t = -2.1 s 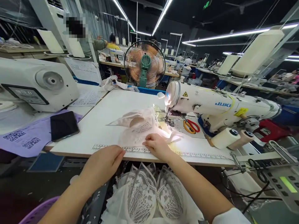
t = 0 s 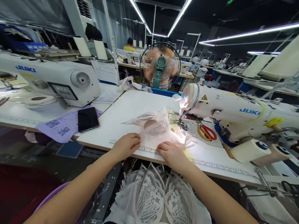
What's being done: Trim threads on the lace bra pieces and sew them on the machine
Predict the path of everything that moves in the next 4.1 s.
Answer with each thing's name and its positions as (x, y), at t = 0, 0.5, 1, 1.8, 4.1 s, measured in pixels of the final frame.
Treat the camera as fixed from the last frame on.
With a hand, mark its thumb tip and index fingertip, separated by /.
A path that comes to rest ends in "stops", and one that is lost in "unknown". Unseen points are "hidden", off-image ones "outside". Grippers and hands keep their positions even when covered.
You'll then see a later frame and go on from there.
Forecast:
left hand: (139, 144)/(141, 146) (134, 142)/(135, 144) (132, 143)/(133, 145) (131, 140)/(131, 143) (132, 136)/(131, 139)

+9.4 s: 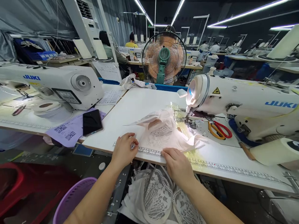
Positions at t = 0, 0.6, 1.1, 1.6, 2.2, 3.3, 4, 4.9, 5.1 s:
pale pink lace bra: (162, 132) (164, 132) (163, 132) (163, 132) (164, 132) (141, 177) outside outside outside
left hand: (136, 145)/(137, 147) (135, 145)/(137, 146) (136, 145)/(136, 146) (135, 146)/(136, 146) (133, 141)/(133, 142) (135, 152)/(129, 147) (154, 199)/(159, 194) (139, 197)/(146, 198) (125, 207)/(126, 214)
right hand: (169, 156)/(161, 152) (169, 156)/(161, 152) (170, 158)/(161, 153) (169, 157)/(160, 153) (169, 157)/(161, 156) (156, 163)/(152, 162) (162, 207)/(169, 213) (177, 213)/(176, 215) (185, 221)/outside

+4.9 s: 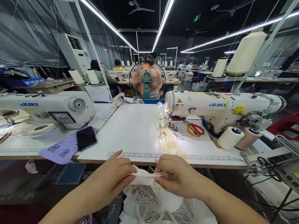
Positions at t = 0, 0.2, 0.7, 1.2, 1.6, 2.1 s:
pale pink lace bra: (152, 194) (143, 201) (143, 206) (138, 197) (142, 184) (148, 184)
left hand: (131, 177)/(137, 179) (122, 180)/(123, 186) (123, 191)/(127, 184) (121, 172)/(119, 162) (128, 157)/(124, 162) (133, 155)/(127, 160)
right hand: (157, 181)/(156, 182) (163, 185)/(164, 186) (168, 196)/(172, 190) (164, 182)/(169, 180) (166, 176)/(169, 174) (169, 177)/(172, 176)

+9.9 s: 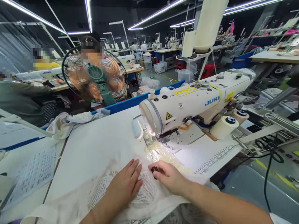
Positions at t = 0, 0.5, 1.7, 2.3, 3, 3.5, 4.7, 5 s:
pale pink lace bra: (131, 192) (131, 194) (131, 196) (130, 196) (130, 195) (128, 194) (125, 197) (126, 198)
small black thread snips: (155, 169) (145, 163) (144, 165) (138, 163) (145, 165) (145, 164) (146, 167) (154, 168)
left hand: (141, 181)/(143, 169) (146, 188)/(144, 172) (144, 191)/(144, 172) (146, 190)/(144, 174) (145, 189)/(144, 173) (146, 188)/(144, 172) (151, 193)/(148, 173) (151, 194)/(150, 172)
right hand: (154, 176)/(148, 171) (146, 166)/(151, 167) (153, 167)/(149, 171) (146, 166)/(142, 167) (154, 168)/(150, 168) (152, 167)/(148, 168) (150, 167)/(151, 170) (161, 169)/(158, 173)

